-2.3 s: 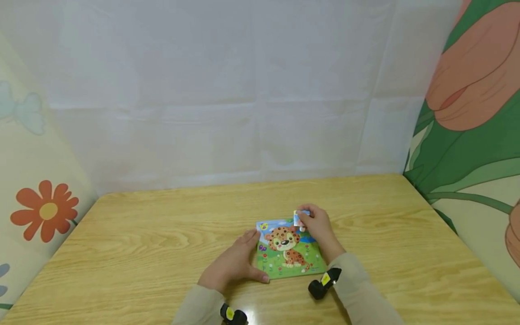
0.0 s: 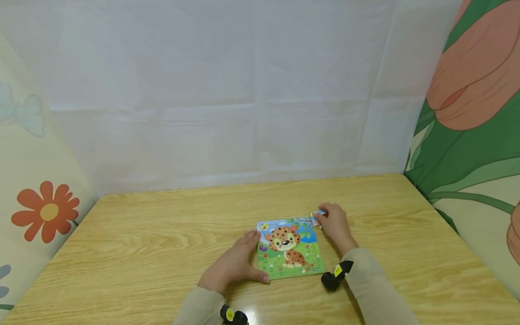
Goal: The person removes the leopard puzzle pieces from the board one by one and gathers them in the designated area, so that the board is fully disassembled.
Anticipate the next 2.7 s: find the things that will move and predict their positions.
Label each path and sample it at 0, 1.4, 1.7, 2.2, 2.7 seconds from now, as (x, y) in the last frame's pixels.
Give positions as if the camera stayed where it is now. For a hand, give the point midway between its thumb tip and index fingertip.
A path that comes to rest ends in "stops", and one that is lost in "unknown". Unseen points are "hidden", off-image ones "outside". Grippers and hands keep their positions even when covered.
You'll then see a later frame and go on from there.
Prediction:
right hand: (299, 210) (294, 206) (282, 214) (270, 223) (266, 226)

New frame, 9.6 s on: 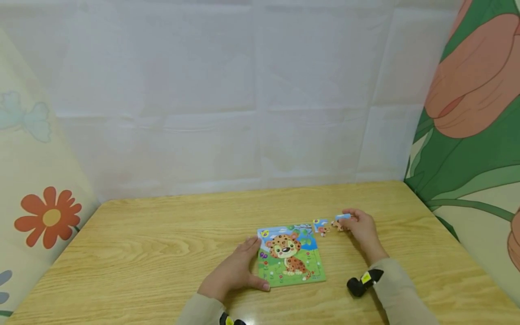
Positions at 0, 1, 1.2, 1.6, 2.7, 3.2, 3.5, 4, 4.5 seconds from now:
right hand: (324, 214) (323, 218) (322, 218) (323, 212) (292, 223) (280, 232) (277, 235) stops

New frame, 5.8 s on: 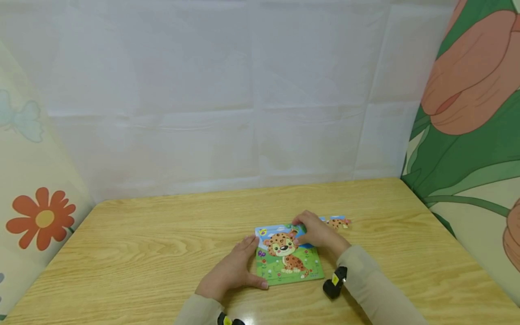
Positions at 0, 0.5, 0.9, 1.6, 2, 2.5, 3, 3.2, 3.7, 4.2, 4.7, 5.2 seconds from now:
puzzle piece with green leaves and blue sky: (301, 230) (301, 229) (301, 228) (305, 223) (314, 218) (326, 215) (337, 214) (341, 215) (351, 215) (360, 216) stops
right hand: (276, 233) (275, 232) (276, 229) (281, 220) (289, 213) (302, 210) (312, 209) (316, 209) (327, 209) (337, 206) stops

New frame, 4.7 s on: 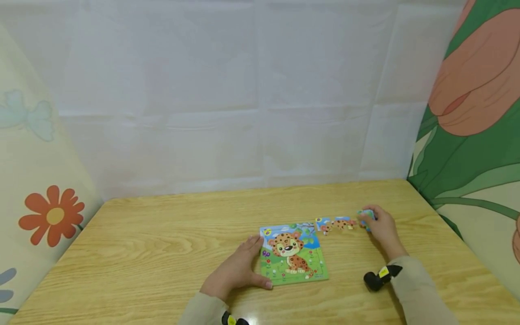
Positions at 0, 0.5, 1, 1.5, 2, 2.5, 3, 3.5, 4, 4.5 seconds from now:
right hand: (343, 209) (343, 209) (342, 211) (343, 213) (341, 202) (318, 205) (295, 218) (268, 233) (254, 245) (254, 249)

